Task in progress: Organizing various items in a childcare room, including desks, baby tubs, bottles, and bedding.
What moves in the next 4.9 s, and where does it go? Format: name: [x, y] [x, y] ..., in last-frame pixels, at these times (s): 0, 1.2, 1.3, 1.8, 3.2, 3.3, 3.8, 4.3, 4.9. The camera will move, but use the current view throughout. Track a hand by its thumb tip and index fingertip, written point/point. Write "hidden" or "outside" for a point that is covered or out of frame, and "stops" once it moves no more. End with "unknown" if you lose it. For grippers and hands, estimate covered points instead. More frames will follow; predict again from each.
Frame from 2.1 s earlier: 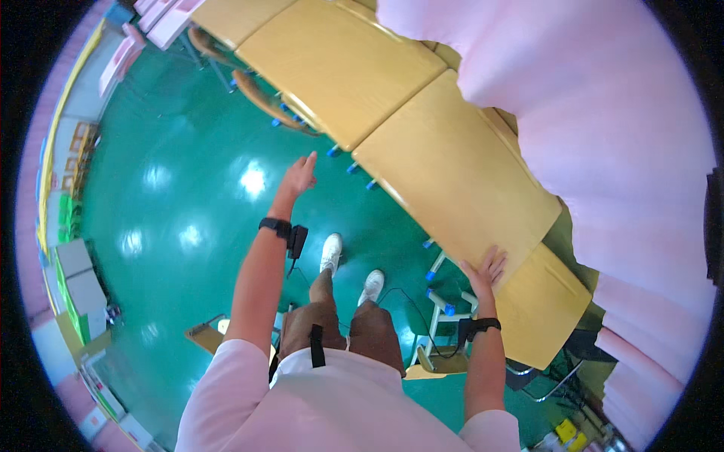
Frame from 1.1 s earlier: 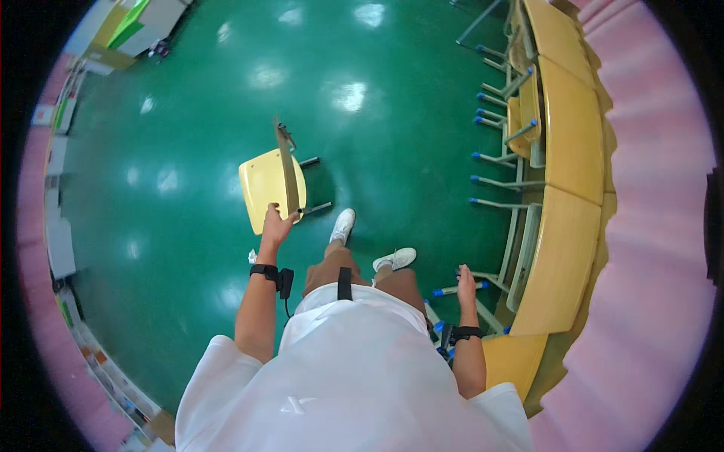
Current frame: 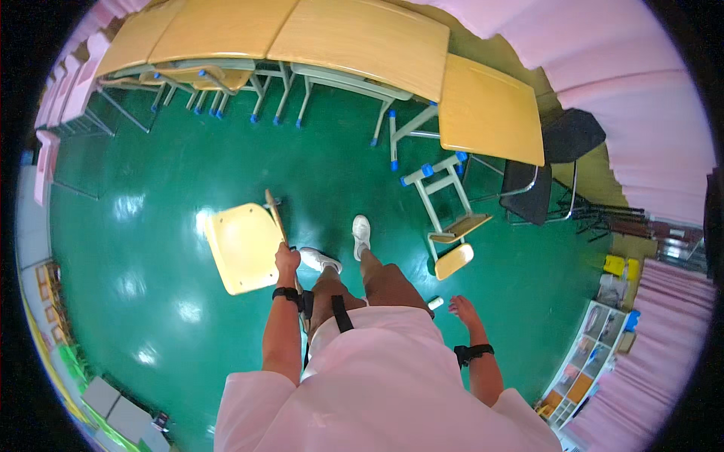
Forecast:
pale yellow wooden school chair: [251, 244] [333, 121] [335, 122] [349, 102] [371, 89] [368, 88] stops
left hand: [292, 247]/[288, 243] [304, 159]/[309, 160] [303, 155]/[308, 155] [319, 115]/[326, 110] [335, 75]/[347, 93] [339, 70]/[350, 90] [376, 110]/[376, 121] [433, 152]/[435, 160] [443, 149]/[443, 152]
right hand: [454, 294]/[450, 299] [460, 280]/[454, 287] [457, 283]/[451, 289] [419, 315]/[412, 321] [478, 220]/[469, 224] [482, 196]/[473, 199] [496, 178]/[491, 180] [528, 152]/[519, 154] [527, 155]/[518, 157]

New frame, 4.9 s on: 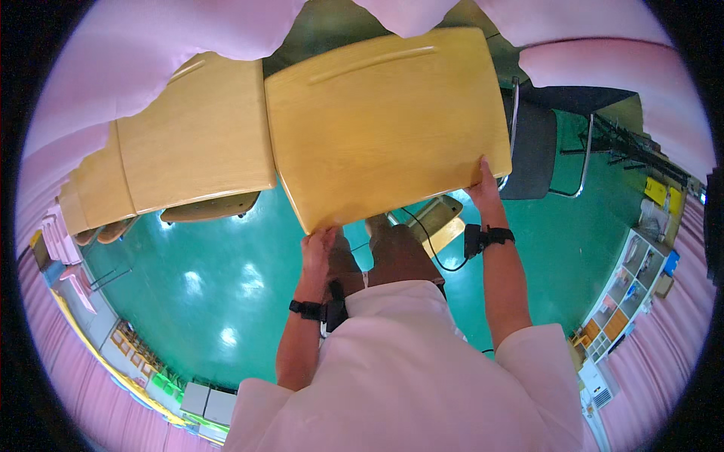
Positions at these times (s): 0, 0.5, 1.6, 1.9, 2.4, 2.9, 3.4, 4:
orange-yellow wooden school desk: [387, 127] [386, 141] [383, 147] [382, 137] [386, 114] [390, 104] [392, 130] [403, 183]
left hand: [323, 224]/[328, 220] [313, 229]/[311, 229] [323, 230]/[328, 232] [319, 217]/[324, 219] [322, 196]/[325, 195] [307, 172]/[312, 176] [309, 165]/[310, 173] [389, 252]/[382, 247]
right hand: [485, 157]/[475, 154] [469, 194]/[468, 184] [484, 207]/[466, 206] [486, 205]/[467, 204] [486, 176]/[473, 175] [471, 153]/[464, 155] [475, 149]/[475, 150] [424, 297]/[431, 295]

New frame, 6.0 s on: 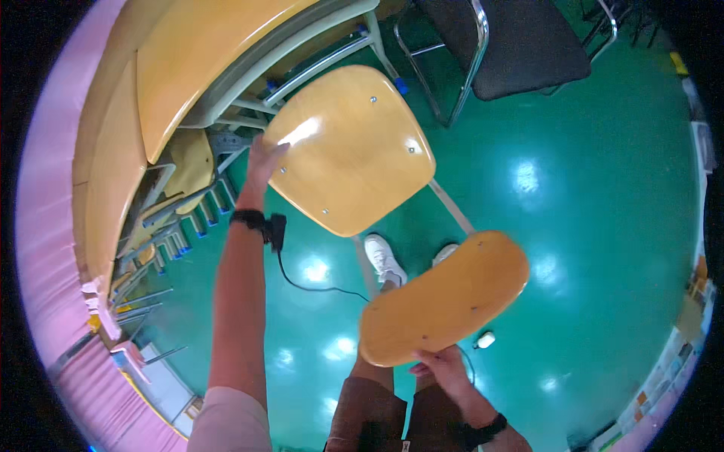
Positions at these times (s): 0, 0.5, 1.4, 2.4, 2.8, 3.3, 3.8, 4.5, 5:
orange-yellow wooden school chair: [368, 175] [317, 132] [318, 113] [309, 69] [309, 69] [309, 69] [309, 69] hidden hidden
white bottle with white pump: [513, 283] [513, 283] [513, 283] [513, 283] [513, 283] [513, 283] [513, 283] [503, 279] [572, 327]
white bottle with black pump: [485, 340] [485, 340] [485, 340] [485, 340] [485, 340] [485, 340] [485, 340] [482, 331] [467, 377]
left hand: [289, 143]/[282, 132] [280, 284]/[270, 252] [261, 204]/[245, 187] [236, 131]/[198, 90] [229, 138]/[206, 91] [499, 293]/[528, 268] [530, 319]/[539, 312] [503, 269]/[507, 276] [565, 324]/[573, 322]
right hand: [419, 349]/[421, 335] [294, 251]/[299, 250] [409, 142]/[379, 97] [383, 114]/[384, 28] [511, 350]/[510, 348] [466, 385]/[462, 383] [479, 365]/[476, 362] [476, 330]/[483, 336] [470, 377]/[464, 383]

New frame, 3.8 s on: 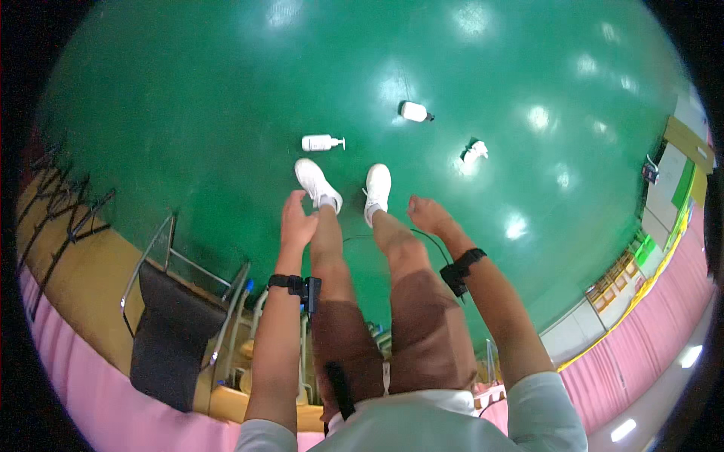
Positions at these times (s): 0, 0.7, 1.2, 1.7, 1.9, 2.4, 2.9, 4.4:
white bottle with white pump: [320, 142] [327, 149] [286, 124] [113, 67] hidden hidden hidden hidden
white bottle with black pump: [414, 112] [410, 117] [440, 202] [523, 73] outside hidden hidden hidden
left hand: [314, 209]/[304, 190] [318, 156]/[324, 140] [292, 139]/[283, 113] [131, 86]/[112, 64] unknown
right hand: [411, 208]/[414, 202] [412, 127]/[418, 111] [434, 210]/[459, 187] [506, 80]/[536, 66] outside unknown

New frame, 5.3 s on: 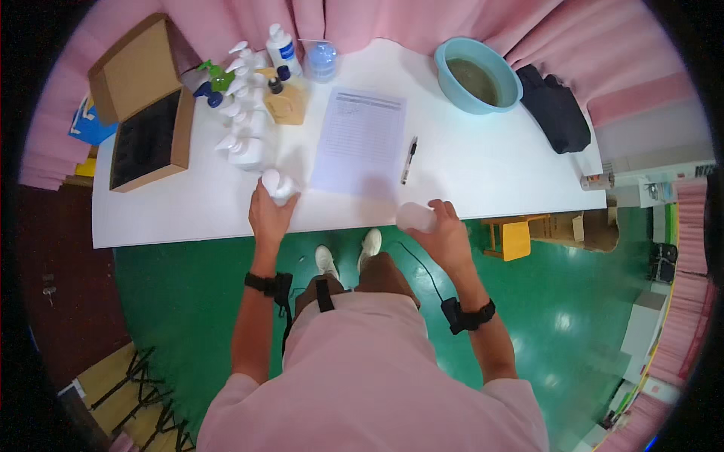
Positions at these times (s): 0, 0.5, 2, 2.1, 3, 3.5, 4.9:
white bottle with white pump: [277, 185] [286, 136] stops
white bottle with black pump: [415, 218] [409, 179] [318, 83] [317, 82] [327, 77] [309, 62] [210, 124]
left hand: [295, 192]/[267, 174] [301, 156]/[271, 149] [248, 224]/[244, 223] stops
right hand: [413, 226]/[432, 204] [411, 193]/[417, 169] [315, 77]/[338, 68] [313, 79]/[338, 68] [324, 82]/[337, 64] [302, 70]/[325, 44] [224, 131]/[224, 119]

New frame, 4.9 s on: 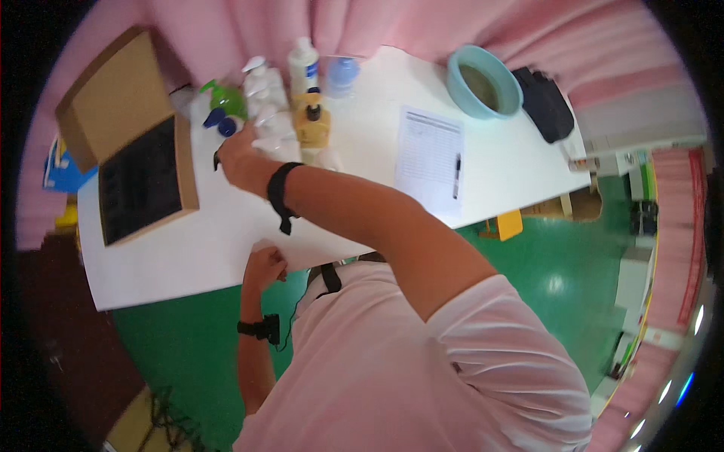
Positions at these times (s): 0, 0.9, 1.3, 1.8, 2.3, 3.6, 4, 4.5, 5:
left hand: [283, 259]/[281, 262] [274, 261]/[273, 262] [313, 277]/[306, 279] [457, 259]/[447, 257] [510, 249]/[506, 245] [578, 249]/[576, 250] [599, 255]/[597, 254] [603, 268]/[601, 268] [608, 275]/[607, 274]
right hand: [239, 161]/[236, 148] [279, 268]/[270, 252] [475, 279]/[475, 263] [509, 327]/[507, 321] [500, 340]/[496, 338] [559, 327]/[556, 326] [563, 322]/[560, 321] [578, 329]/[576, 327] [589, 324]/[586, 324]

